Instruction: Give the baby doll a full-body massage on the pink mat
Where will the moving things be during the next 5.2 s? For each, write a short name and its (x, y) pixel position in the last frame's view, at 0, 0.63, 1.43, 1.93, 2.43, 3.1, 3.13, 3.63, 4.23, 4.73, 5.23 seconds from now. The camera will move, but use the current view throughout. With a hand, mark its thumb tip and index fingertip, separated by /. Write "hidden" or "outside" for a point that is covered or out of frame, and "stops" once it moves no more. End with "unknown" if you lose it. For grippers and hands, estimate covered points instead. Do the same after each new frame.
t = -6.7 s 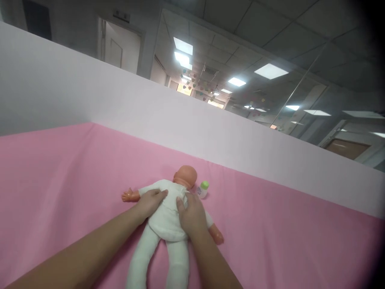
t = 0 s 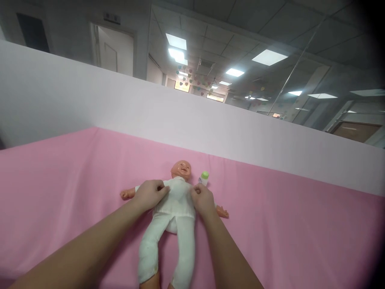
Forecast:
left hand: (168, 186)/(163, 193) (181, 165)/(179, 160) (179, 168)/(176, 162) (181, 165)/(179, 159) (180, 165)/(179, 160) (182, 167)/(179, 161) (182, 167)/(179, 161) (178, 165)/(179, 160) (182, 166)/(179, 161) (177, 165)/(177, 160) (182, 166)/(180, 161)
right hand: (191, 188)/(192, 192) (185, 167)/(189, 162) (185, 169)/(189, 164) (185, 166)/(188, 162) (186, 165)/(189, 163) (184, 167)/(189, 163) (184, 167)/(189, 163) (189, 166)/(189, 164) (183, 166)/(188, 162) (188, 168)/(189, 162) (183, 167)/(189, 163)

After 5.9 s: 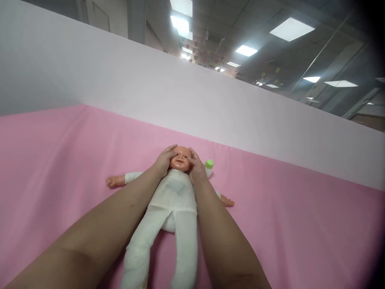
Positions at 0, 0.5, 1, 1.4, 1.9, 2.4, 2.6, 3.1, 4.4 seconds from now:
left hand: (178, 152)/(178, 145) (181, 151)/(180, 146) (177, 152)/(178, 146) (182, 152)/(179, 147) (176, 151)/(177, 146) (183, 152)/(181, 147) (180, 150)/(181, 147) (174, 150)/(176, 147) (175, 157)/(176, 157)
right hand: (188, 157)/(190, 149) (186, 152)/(190, 150) (189, 156)/(190, 149) (183, 152)/(190, 150) (189, 155)/(190, 149) (183, 153)/(191, 150) (189, 154)/(192, 150) (191, 156)/(188, 154) (190, 160)/(191, 157)

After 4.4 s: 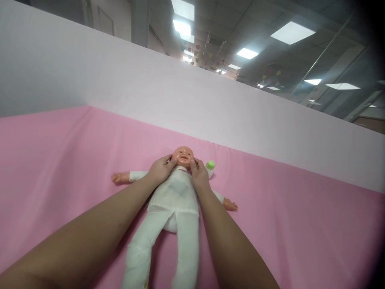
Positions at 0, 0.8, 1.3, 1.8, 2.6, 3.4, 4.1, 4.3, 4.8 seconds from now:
right hand: (192, 160)/(192, 158) (194, 159)/(191, 159) (181, 165)/(192, 156) (192, 160)/(191, 156) (185, 163)/(189, 157) (191, 160)/(190, 159) (188, 162)/(189, 156) (192, 160)/(190, 158) (181, 165)/(188, 160)

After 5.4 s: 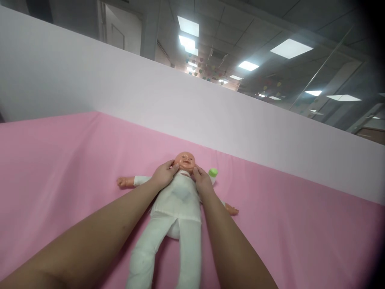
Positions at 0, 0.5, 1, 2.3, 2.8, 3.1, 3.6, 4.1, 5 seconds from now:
left hand: (179, 164)/(178, 162) (184, 169)/(180, 165) (176, 161)/(178, 163) (212, 156)/(210, 162) (173, 164)/(184, 166) (157, 156)/(174, 161) (170, 160)/(189, 168) (160, 155)/(179, 160) (164, 160)/(179, 164)
right hand: (194, 167)/(191, 165) (184, 172)/(193, 169) (191, 168)/(190, 168) (207, 180)/(211, 166) (165, 200)/(174, 167) (149, 216)/(155, 180) (154, 206)/(168, 173) (143, 226)/(153, 182) (147, 224)/(160, 178)

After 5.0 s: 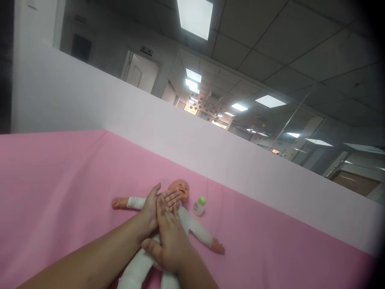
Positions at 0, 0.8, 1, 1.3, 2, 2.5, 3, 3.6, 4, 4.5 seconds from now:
left hand: (163, 183)/(175, 189) (157, 178)/(168, 181) (164, 182)/(176, 187) (161, 182)/(175, 187) (166, 184)/(182, 190) (155, 179)/(171, 184) (172, 190)/(177, 191) (169, 206)/(172, 201) (170, 205)/(173, 201) (179, 255)/(189, 250)
right hand: (142, 243)/(159, 200) (142, 245)/(154, 205) (143, 241)/(161, 199) (153, 225)/(165, 198) (151, 228)/(165, 197) (139, 250)/(151, 206) (158, 226)/(168, 197) (168, 251)/(165, 225) (162, 256)/(164, 220) (191, 223)/(184, 207)

